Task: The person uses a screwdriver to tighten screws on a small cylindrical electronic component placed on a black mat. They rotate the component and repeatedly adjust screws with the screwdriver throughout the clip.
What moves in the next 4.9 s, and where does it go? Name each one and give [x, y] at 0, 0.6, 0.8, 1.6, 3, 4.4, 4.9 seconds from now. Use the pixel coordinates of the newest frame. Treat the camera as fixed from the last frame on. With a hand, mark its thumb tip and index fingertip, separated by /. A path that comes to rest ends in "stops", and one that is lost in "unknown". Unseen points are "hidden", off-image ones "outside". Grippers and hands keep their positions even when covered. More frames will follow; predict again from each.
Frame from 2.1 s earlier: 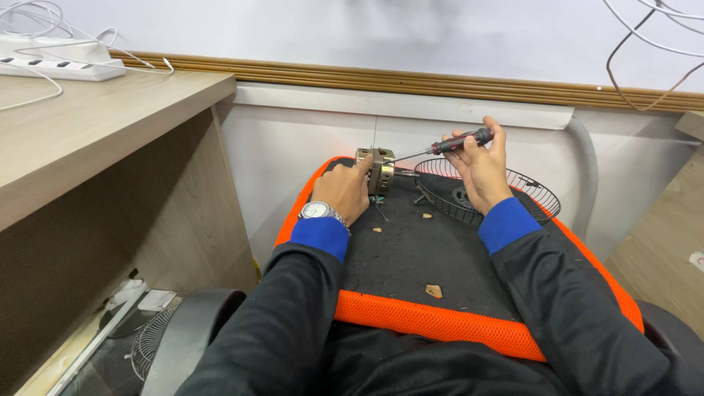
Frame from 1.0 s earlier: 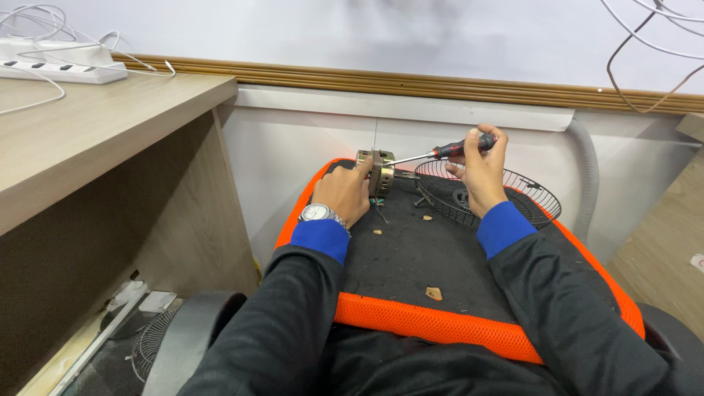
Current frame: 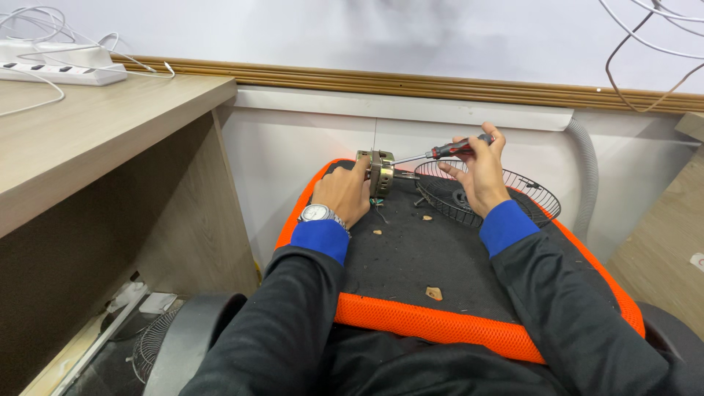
black and red screwdriver: [441, 152] [442, 148] [443, 150] [443, 156] [441, 153] [471, 145] [461, 143]
left hand: [368, 185]/[364, 158] [368, 185]/[366, 157] [368, 185]/[367, 157] [369, 184]/[367, 158] [368, 184]/[368, 157] [404, 172]/[359, 151] [403, 217]/[365, 146]
right hand: [469, 138]/[483, 124] [469, 135]/[481, 121] [472, 134]/[482, 124] [467, 140]/[478, 134] [466, 142]/[482, 128] [502, 136]/[516, 137] [489, 127]/[518, 111]

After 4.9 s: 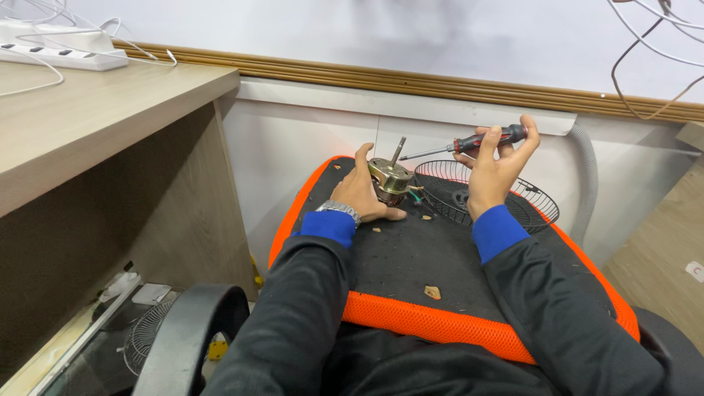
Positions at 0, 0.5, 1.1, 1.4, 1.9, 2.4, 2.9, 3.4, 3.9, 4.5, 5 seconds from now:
black and red screwdriver: [464, 144] [454, 148] [456, 146] [448, 142] [434, 135] [441, 138] [428, 132] [430, 137] [436, 139] stops
left hand: [403, 216]/[368, 143] [402, 208]/[365, 151] [401, 208]/[365, 162] [399, 209]/[366, 162] [399, 206]/[366, 166] [397, 204]/[363, 167] [397, 203]/[361, 169] [398, 203]/[362, 172] [398, 204]/[363, 175] [397, 204]/[361, 169] [396, 204]/[362, 170]
right hand: [493, 129]/[522, 114] [475, 127]/[508, 104] [471, 126]/[505, 99] [472, 124]/[496, 87] [450, 111]/[469, 78] [454, 116]/[478, 84] [437, 99]/[449, 73] [437, 106]/[461, 79] [445, 113]/[474, 79] [457, 116]/[476, 85] [445, 113]/[470, 84]

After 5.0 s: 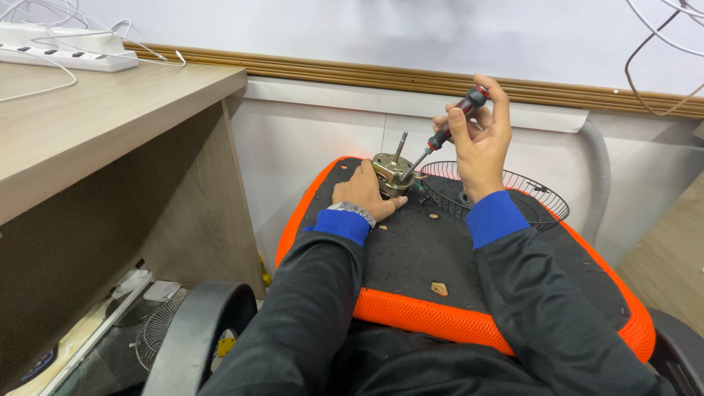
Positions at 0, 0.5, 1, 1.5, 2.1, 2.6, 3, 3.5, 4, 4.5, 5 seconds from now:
black and red screwdriver: [443, 134] [444, 139] [442, 134] [440, 132] [446, 138] [444, 138] [444, 139] [442, 135] [443, 135] [431, 133] [406, 129]
left hand: [403, 203]/[368, 168] [403, 202]/[368, 169] [404, 202]/[368, 170] [403, 203]/[368, 171] [403, 203]/[368, 171] [403, 202]/[369, 169] [404, 203]/[368, 171] [403, 204]/[377, 150] stops
right hand: [453, 110]/[477, 81] [451, 111]/[480, 81] [456, 107]/[479, 77] [459, 111]/[478, 78] [451, 108]/[478, 81] [462, 104]/[480, 80] [462, 105]/[481, 78] [462, 107]/[479, 75] [461, 112]/[481, 82] [442, 109]/[459, 71] [407, 109]/[412, 66]

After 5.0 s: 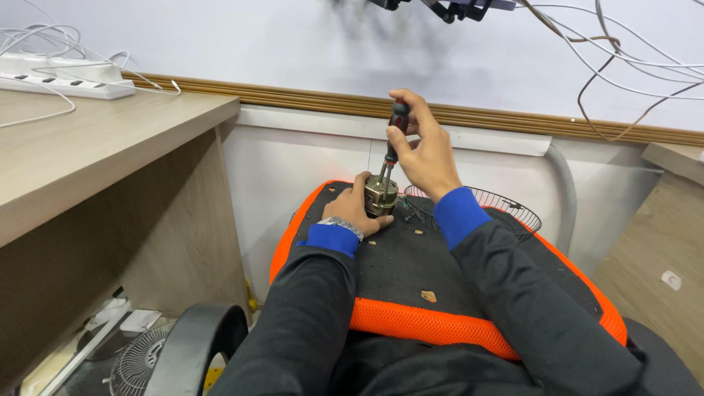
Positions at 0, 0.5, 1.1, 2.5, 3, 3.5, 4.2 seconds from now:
black and red screwdriver: [392, 153] [410, 153] [402, 152] [406, 148] [409, 149] [411, 147] [417, 147]
right hand: [392, 135]/[396, 98] [422, 132]/[427, 96] [404, 133]/[407, 94] [410, 117]/[412, 82] [410, 124]/[419, 85] [411, 119]/[426, 83] [423, 129]/[439, 89]

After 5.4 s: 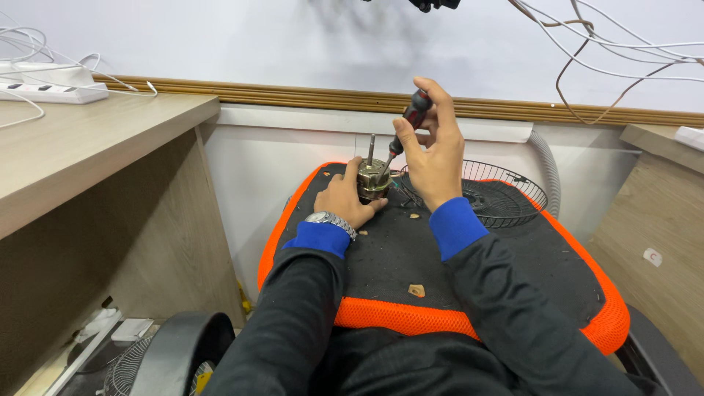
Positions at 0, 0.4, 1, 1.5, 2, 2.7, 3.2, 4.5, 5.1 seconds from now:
black and red screwdriver: [399, 141] [397, 140] [390, 149] [385, 150] [385, 145] [403, 147] [397, 144] [400, 151] [399, 155]
cylindrical metal fan motor: [372, 180] [365, 180] [357, 183] [357, 188] [359, 187] [370, 190] [372, 187] [365, 185] [365, 185]
left hand: [385, 205]/[357, 157] [376, 206]/[351, 157] [369, 209]/[342, 161] [369, 213]/[343, 165] [372, 212]/[345, 163] [383, 214]/[358, 165] [383, 214]/[356, 164] [376, 209]/[343, 179] [376, 209]/[343, 179]
right hand: [393, 119]/[416, 78] [405, 120]/[421, 78] [393, 128]/[411, 92] [388, 129]/[403, 88] [388, 124]/[402, 80] [409, 124]/[422, 88] [398, 118]/[407, 77] [409, 131]/[426, 92] [399, 139]/[422, 104]

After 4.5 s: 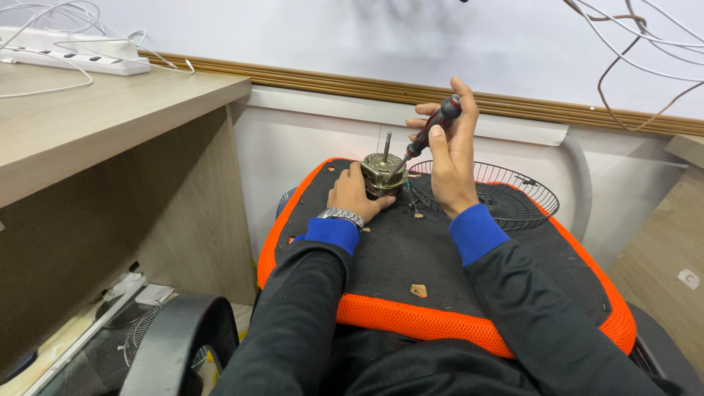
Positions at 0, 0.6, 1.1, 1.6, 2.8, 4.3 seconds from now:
left hand: [391, 202]/[362, 168] [392, 202]/[361, 169] [391, 204]/[362, 171] [390, 202]/[361, 169] [387, 202]/[359, 169] [371, 195]/[359, 175]
right hand: [431, 122]/[453, 84] [421, 131]/[447, 96] [430, 127]/[458, 95] [438, 127]/[466, 92] [431, 138]/[464, 104] [429, 128]/[458, 87]

